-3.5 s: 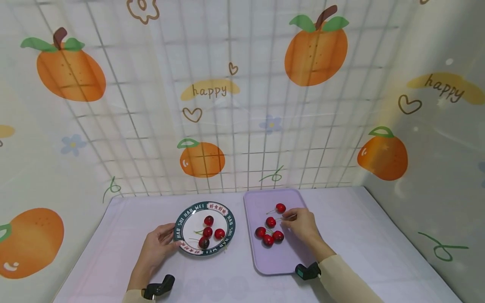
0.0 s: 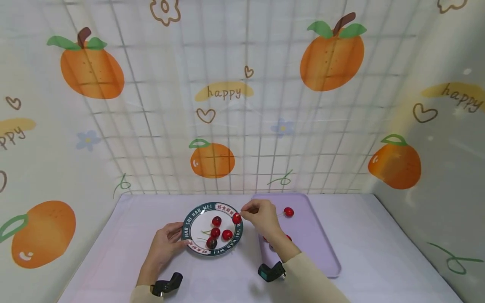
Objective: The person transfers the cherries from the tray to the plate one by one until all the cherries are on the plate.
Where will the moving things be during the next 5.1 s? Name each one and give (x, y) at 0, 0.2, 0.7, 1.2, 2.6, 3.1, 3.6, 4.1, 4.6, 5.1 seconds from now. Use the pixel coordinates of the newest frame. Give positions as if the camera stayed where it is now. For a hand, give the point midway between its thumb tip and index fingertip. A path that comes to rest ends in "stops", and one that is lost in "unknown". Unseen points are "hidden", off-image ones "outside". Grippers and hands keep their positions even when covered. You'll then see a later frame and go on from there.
red cherry: (236, 218) (231, 220) (224, 224) (226, 225) (230, 227) stops
right hand: (257, 210) (251, 212) (246, 217) (247, 219) (270, 213) (292, 215) (301, 226) (301, 233) stops

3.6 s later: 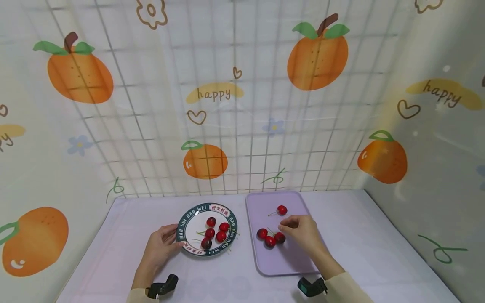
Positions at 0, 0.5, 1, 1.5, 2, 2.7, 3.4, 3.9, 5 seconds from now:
dark red cherry: (280, 238) (280, 238) (279, 238) (280, 235) (280, 228) (279, 223) (268, 214) (253, 211) (228, 213)
right hand: (294, 223) (295, 230) (293, 233) (294, 230) (294, 224) (294, 218) (284, 209) (269, 207) (243, 207)

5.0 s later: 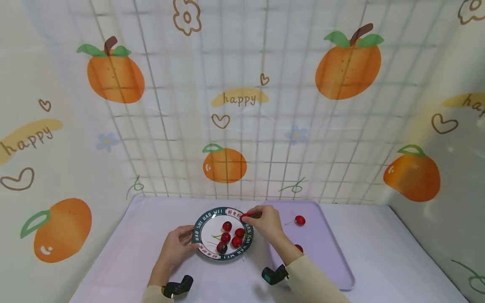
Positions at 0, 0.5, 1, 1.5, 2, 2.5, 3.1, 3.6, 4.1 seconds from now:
dark red cherry: (245, 218) (240, 221) (239, 224) stops
right hand: (261, 214) (255, 216) (253, 218) (253, 220) (253, 221) (261, 216) (295, 216) (310, 231) (312, 249)

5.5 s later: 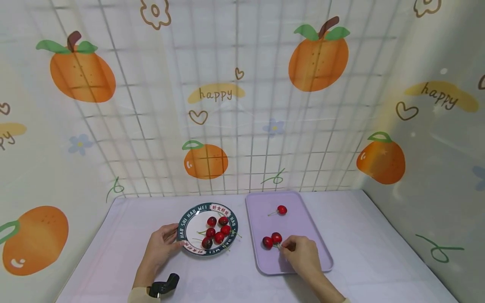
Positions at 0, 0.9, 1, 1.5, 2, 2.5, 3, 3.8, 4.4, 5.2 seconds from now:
pair of cherries: (272, 240) (279, 233) (278, 231) (268, 219) (250, 213) (233, 212) (217, 213) (201, 227) (198, 234) (197, 232)
right hand: (296, 244) (299, 225) (298, 222) (288, 210) (271, 204) (254, 202) (237, 202) (221, 215) (219, 220) (221, 225)

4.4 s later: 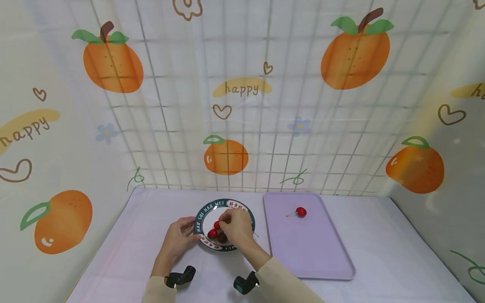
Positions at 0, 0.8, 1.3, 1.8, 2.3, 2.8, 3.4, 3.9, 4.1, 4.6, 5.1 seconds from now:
red cherry: (301, 212) (301, 212) (301, 212) (301, 212) (301, 212) (301, 212) (301, 212) (302, 210) (302, 209) (296, 203) (278, 199)
right hand: (236, 218) (238, 223) (246, 219) (266, 209) (291, 202) (311, 203) (316, 208) (316, 209) (316, 208) (310, 201) (292, 197)

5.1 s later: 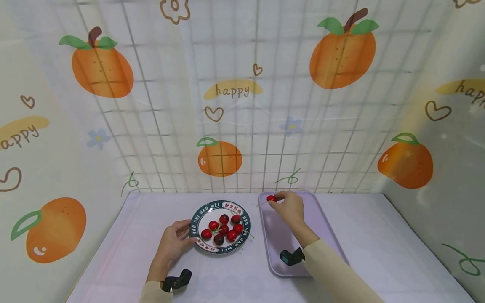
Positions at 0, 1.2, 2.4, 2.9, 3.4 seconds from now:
red cherry: (271, 199) (224, 205) (203, 219) (202, 224) (202, 225)
right hand: (286, 197) (239, 203) (220, 216) (219, 221) (222, 218)

